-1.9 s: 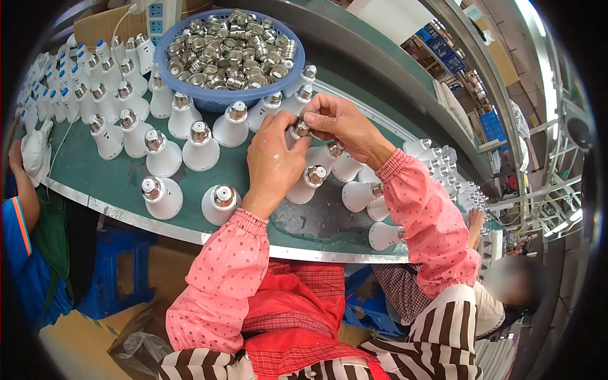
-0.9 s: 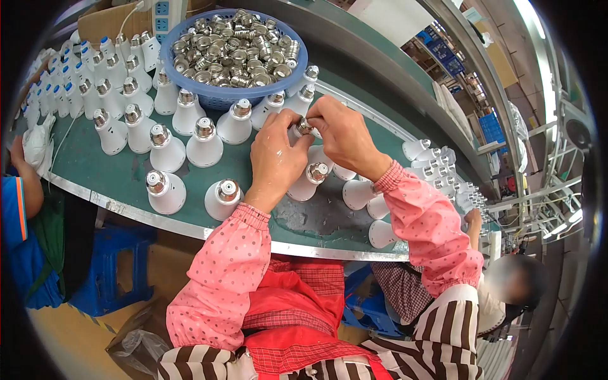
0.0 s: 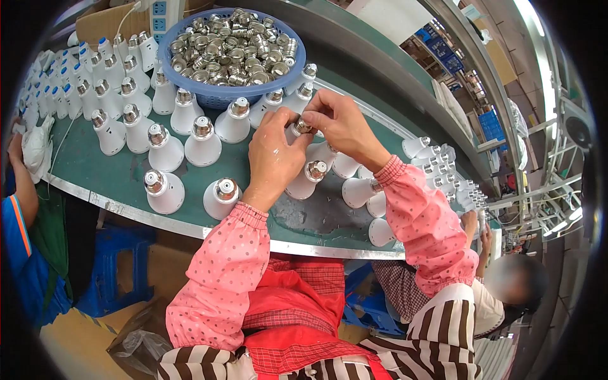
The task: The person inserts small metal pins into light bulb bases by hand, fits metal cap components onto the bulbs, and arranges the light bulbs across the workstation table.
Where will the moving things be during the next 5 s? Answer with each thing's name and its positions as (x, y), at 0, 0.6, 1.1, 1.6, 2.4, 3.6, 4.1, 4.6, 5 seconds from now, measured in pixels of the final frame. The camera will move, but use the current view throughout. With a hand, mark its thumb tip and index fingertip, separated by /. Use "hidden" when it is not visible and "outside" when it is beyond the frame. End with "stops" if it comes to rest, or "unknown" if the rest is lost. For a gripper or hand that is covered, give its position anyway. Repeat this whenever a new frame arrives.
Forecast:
white light bulb with metal cap: (295, 131) (295, 131) (295, 131) (295, 132) (294, 132) (302, 142) stops
left hand: (310, 134)/(296, 123) (311, 135)/(295, 123) (310, 136)/(296, 124) (311, 137)/(296, 125) (310, 137)/(296, 126) (309, 140)/(308, 119) (307, 140)/(307, 122) (305, 145)/(298, 119) (307, 182)/(315, 171)
right hand: (304, 117)/(311, 120) (306, 116)/(308, 117) (305, 117)/(308, 118) (307, 118)/(310, 118) (308, 119)/(311, 118) (312, 117)/(316, 120) (314, 117)/(317, 121) (353, 226)/(353, 220) (344, 230)/(348, 225)

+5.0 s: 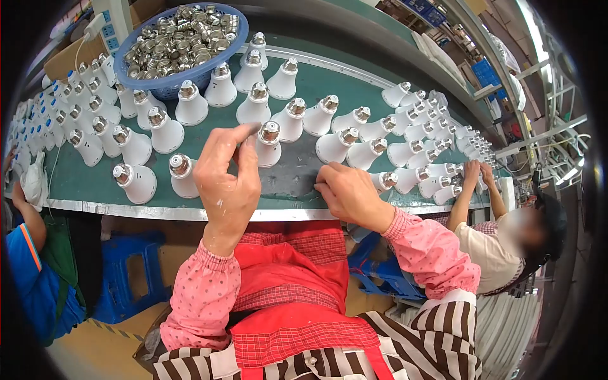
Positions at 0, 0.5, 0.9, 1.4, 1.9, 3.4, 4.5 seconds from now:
white light bulb with metal cap: (255, 106) (255, 106) (255, 106) (255, 106) (255, 106) (255, 106) (287, 64)
left hand: (250, 139)/(256, 126) (276, 182)/(277, 167) (302, 193)/(301, 182) (300, 192)/(299, 193) (297, 201)/(295, 204) (306, 187)/(304, 192) (292, 67)/(285, 60)
right hand: (321, 189)/(324, 183) (312, 177)/(315, 179) (309, 178)/(311, 181) (313, 188)/(312, 180) (318, 206)/(317, 195) (319, 196)/(319, 183) (299, 56)/(302, 53)

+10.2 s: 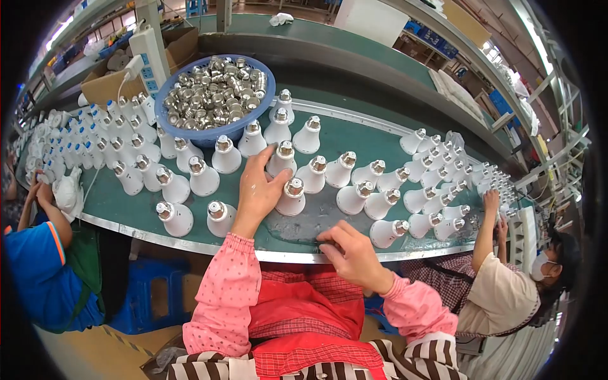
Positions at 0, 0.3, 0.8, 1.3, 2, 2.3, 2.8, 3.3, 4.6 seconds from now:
white light bulb with metal cap: (281, 160) (289, 158) (307, 166) (307, 166) (306, 165) (306, 165) (308, 161) (308, 161) (384, 152)
white light bulb with metal cap: (291, 197) (291, 197) (291, 197) (291, 197) (291, 197) (291, 197) (291, 197) (297, 180) (374, 161)
white light bulb with metal cap: (340, 170) (340, 170) (340, 170) (340, 170) (340, 170) (340, 170) (340, 170) (340, 170) (402, 163)
white light bulb with metal cap: (368, 174) (368, 174) (368, 174) (368, 174) (368, 174) (368, 174) (368, 174) (368, 174) (386, 178)
white light bulb with metal cap: (392, 180) (392, 180) (392, 180) (392, 180) (392, 180) (392, 180) (392, 180) (392, 180) (411, 186)
white light bulb with metal cap: (307, 136) (307, 136) (307, 136) (307, 136) (307, 136) (307, 136) (307, 136) (307, 136) (400, 143)
left hand: (287, 173)/(271, 148) (297, 167)/(285, 146) (309, 175)/(304, 153) (309, 177)/(306, 153) (310, 175)/(307, 152) (310, 176)/(307, 152) (305, 171)/(289, 145) (307, 201)/(294, 144) (380, 163)/(391, 130)
right hand: (326, 249)/(324, 241) (347, 241)/(347, 234) (343, 197)/(348, 182) (317, 142)/(318, 145) (316, 143)/(318, 143) (315, 143)/(317, 143) (350, 168)/(352, 165) (349, 233)/(348, 211) (357, 217)/(357, 207)

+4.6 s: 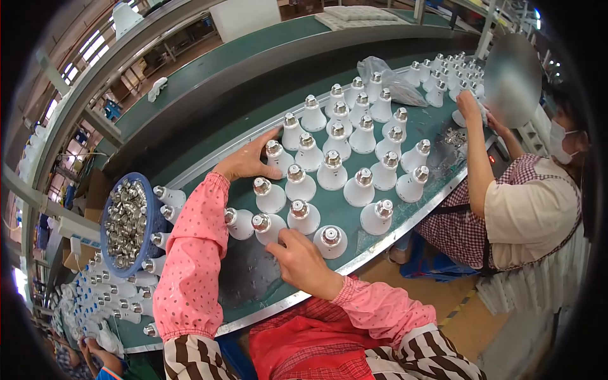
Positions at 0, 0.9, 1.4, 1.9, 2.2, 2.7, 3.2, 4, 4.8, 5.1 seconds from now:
white light bulb with metal cap: (239, 223) (253, 209) stops
white light bulb with metal cap: (299, 183) (297, 170) (297, 170) (297, 170) (297, 170) (297, 170) hidden hidden hidden hidden
white light bulb with metal cap: (268, 228) (285, 217) stops
bunch of small metal pins: hidden hidden hidden hidden hidden (415, 90) (305, 161) (257, 264) stops
left hand: (279, 177)/(276, 128) (224, 190)/(239, 179) (228, 194)/(239, 183) (229, 192)/(241, 184) (229, 191)/(241, 184) (226, 191)/(240, 185) (194, 252)/(205, 236) (212, 295)/(214, 283) (235, 289)/(230, 290) (233, 290)/(232, 292)
right hand: (281, 255)/(271, 249) (422, 106)/(419, 101) (394, 94)/(396, 88) (405, 94)/(404, 90) (404, 94)/(403, 90) (414, 83)/(415, 81) (314, 164)/(306, 151) (246, 274)/(241, 269) (240, 280)/(238, 275) (236, 288)/(232, 282)

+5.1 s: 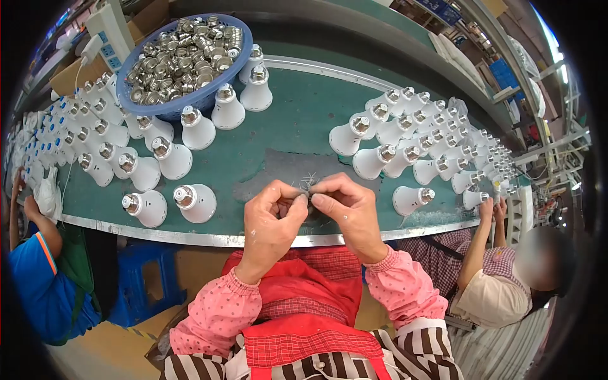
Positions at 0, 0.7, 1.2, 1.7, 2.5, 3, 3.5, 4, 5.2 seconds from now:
white light bulb with metal cap: (195, 202) (195, 202) (195, 202) (195, 202) (195, 202) (195, 202) (195, 202) (201, 198) (232, 206)
left hand: (304, 199)/(301, 201) (300, 213)/(301, 200) (289, 212)/(288, 212) (278, 214)/(277, 218) (278, 222)/(282, 224) (278, 226)/(277, 232) (265, 233)/(265, 238) (209, 204)/(186, 179) (240, 216)/(222, 184)
right hand: (315, 199)/(312, 190) (311, 206)/(314, 200) (306, 208)/(309, 201) (307, 259)/(307, 250) (299, 219)/(296, 209) (289, 221)/(282, 218) (279, 228)/(275, 226) (244, 202)/(239, 196) (263, 205)/(260, 200)

